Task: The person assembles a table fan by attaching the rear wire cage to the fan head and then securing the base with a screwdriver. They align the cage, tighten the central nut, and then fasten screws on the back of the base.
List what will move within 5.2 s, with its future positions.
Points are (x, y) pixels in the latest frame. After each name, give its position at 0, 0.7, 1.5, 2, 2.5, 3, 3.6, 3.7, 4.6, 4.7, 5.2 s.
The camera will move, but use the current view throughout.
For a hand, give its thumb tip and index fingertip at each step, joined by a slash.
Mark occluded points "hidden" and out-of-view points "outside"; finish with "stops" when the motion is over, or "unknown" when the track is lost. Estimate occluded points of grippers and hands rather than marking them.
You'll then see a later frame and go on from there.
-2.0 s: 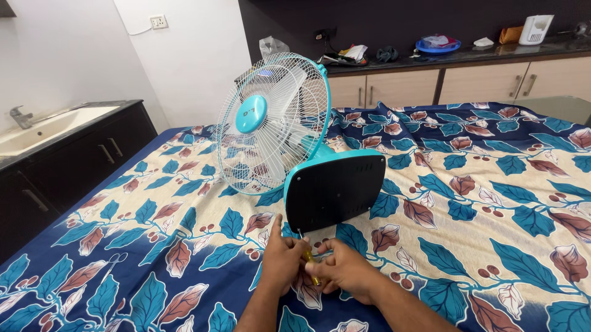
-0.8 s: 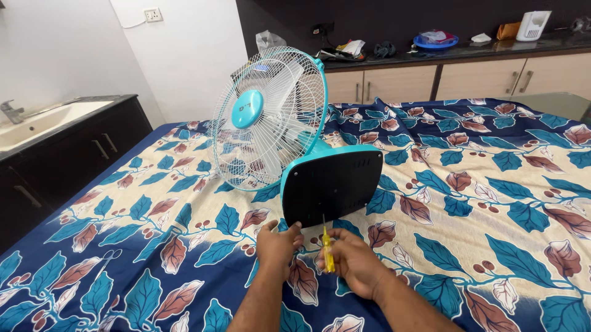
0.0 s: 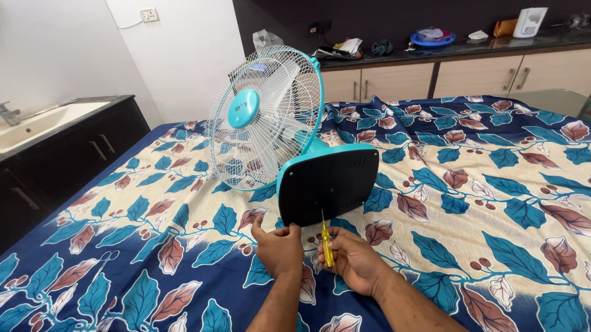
yellow-handled screwdriver: (326, 241) (325, 240) (324, 244) (324, 248) (383, 218) (380, 218) stops
left hand: (293, 226)/(258, 219) (293, 226)/(262, 214) (256, 232)/(242, 216) (250, 251)/(231, 223) (256, 252)/(235, 225) (300, 230)/(264, 205) (288, 225)/(277, 207) (287, 224)/(277, 209) (294, 215)/(288, 211) (293, 217)/(287, 215) (293, 218)/(286, 222)
right hand: (330, 242)/(323, 234) (329, 243)/(323, 234) (327, 248)/(321, 238) (327, 250)/(321, 240) (387, 215)/(381, 215) (380, 223)/(381, 213) (383, 222)/(381, 214) (382, 222)/(380, 214) (381, 217)/(383, 221) (378, 215)/(382, 218) (374, 218)/(380, 213)

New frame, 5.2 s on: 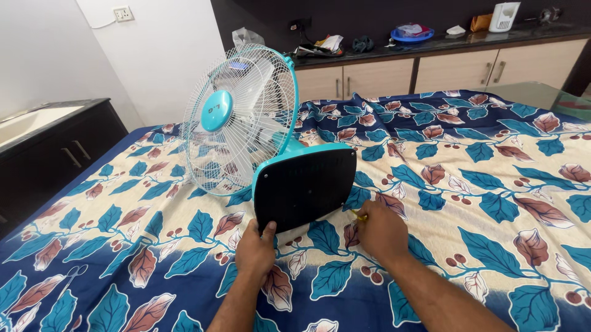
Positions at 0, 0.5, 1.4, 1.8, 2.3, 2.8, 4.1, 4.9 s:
yellow-handled screwdriver: (359, 216) (361, 216) (361, 215) (363, 212) (363, 213) (361, 213) (361, 215) (369, 203)
right hand: (355, 218)/(361, 213) (358, 219)/(363, 211) (364, 222)/(367, 205) (363, 216)/(373, 205) (367, 214)/(373, 205) (365, 214)/(372, 202) (361, 219)/(360, 204) (369, 203)/(366, 194)

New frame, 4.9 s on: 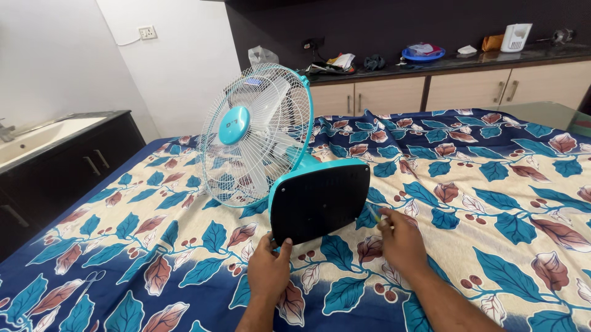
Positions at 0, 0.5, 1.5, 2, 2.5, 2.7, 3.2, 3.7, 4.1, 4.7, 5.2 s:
yellow-handled screwdriver: (381, 219) (362, 216) (359, 220) (358, 220) (358, 221) (358, 221) (357, 221) (356, 222) (357, 221) (343, 244) (337, 256)
left hand: (289, 239)/(277, 232) (292, 240)/(280, 234) (292, 240)/(280, 232) (293, 240)/(281, 232) (293, 240)/(279, 231) (293, 241)/(280, 232) (293, 240)/(279, 231) (293, 241)/(280, 232) (293, 241)/(280, 232) (300, 245)/(293, 240) (325, 264)/(318, 260)
right hand: (382, 220)/(378, 210) (359, 222)/(362, 223) (358, 221)/(361, 217) (358, 222)/(360, 215) (359, 223)/(363, 216) (360, 224)/(361, 216) (358, 223)/(361, 216) (358, 222)/(361, 216) (358, 224)/(364, 217) (338, 247)/(338, 237) (330, 259)/(327, 254)

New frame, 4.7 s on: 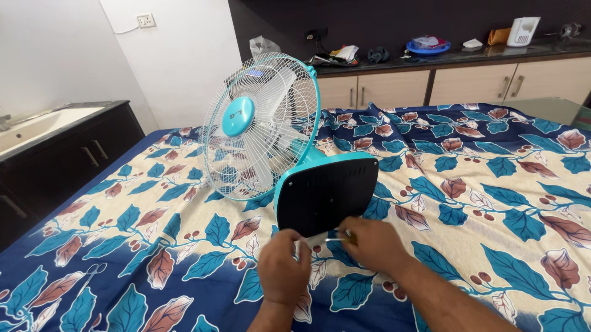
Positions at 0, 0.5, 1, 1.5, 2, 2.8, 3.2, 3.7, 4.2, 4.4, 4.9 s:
yellow-handled screwdriver: (347, 238) (341, 250) (345, 251) (345, 254) (345, 253) (349, 244) (348, 245) (368, 212) (375, 206) (374, 209) (380, 211)
left hand: (304, 239)/(297, 234) (329, 258)/(322, 254) (301, 258)/(298, 257) (226, 258)/(227, 255) (218, 253)/(220, 248) (225, 260)/(226, 258) (225, 260)/(225, 257) (236, 254)/(226, 240) (292, 250)/(270, 222) (292, 252)/(271, 219) (289, 248)/(266, 221)
right hand: (342, 242)/(342, 231) (334, 253)/(331, 248) (332, 255)/(331, 247) (333, 259)/(333, 250) (334, 258)/(334, 250) (337, 244)/(343, 244) (336, 247)/(341, 247) (365, 224)/(366, 212) (372, 212)/(365, 211) (370, 213)/(363, 213) (376, 210)/(369, 210)

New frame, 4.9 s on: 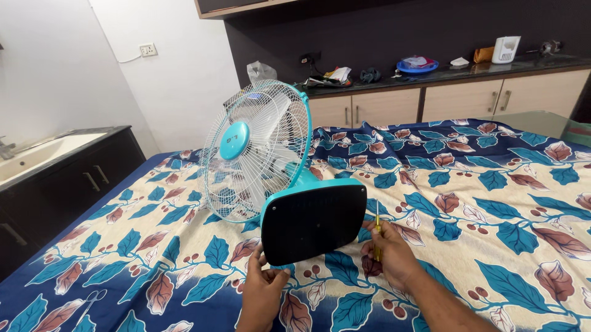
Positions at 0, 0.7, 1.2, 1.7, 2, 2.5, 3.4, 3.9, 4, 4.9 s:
yellow-handled screwdriver: (378, 230) (378, 210) (379, 210) (384, 210) (386, 208) (382, 201) (385, 201) (385, 200) (384, 199) (376, 184)
right hand: (374, 229)/(366, 229) (383, 218)/(374, 207) (383, 217)/(377, 206) (381, 214)/(380, 205) (379, 209)/(379, 200) (380, 201)/(381, 208) (377, 201)/(385, 204) (381, 205)/(387, 204) (384, 205)/(390, 202) (364, 184)/(365, 195)

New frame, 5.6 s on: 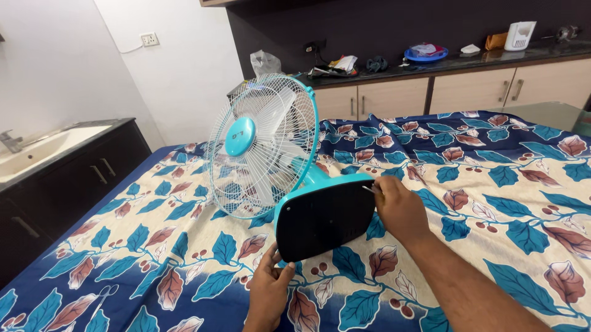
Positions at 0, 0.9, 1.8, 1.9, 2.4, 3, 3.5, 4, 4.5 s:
turquoise table fan: (292, 172) (294, 156) (292, 151) (292, 152) (290, 151) stops
yellow-handled screwdriver: (376, 192) (387, 193) (305, 244) (304, 243) (305, 248) (315, 242) (312, 243) (311, 244) (308, 246)
left hand: (294, 266)/(280, 243) (292, 211)/(282, 200) (285, 213)/(279, 195) (286, 213)/(281, 195) (286, 211)/(282, 193) (284, 213)/(283, 194) (287, 220)/(288, 232) (296, 212)/(305, 225) (286, 219)/(265, 199)
right hand: (375, 190)/(379, 186) (376, 182)/(380, 187) (304, 259)/(292, 249) (301, 251)/(289, 242) (301, 250)/(293, 243) (306, 224)/(303, 236) (302, 223)/(305, 234) (318, 232)/(302, 237) (318, 247)/(302, 250)

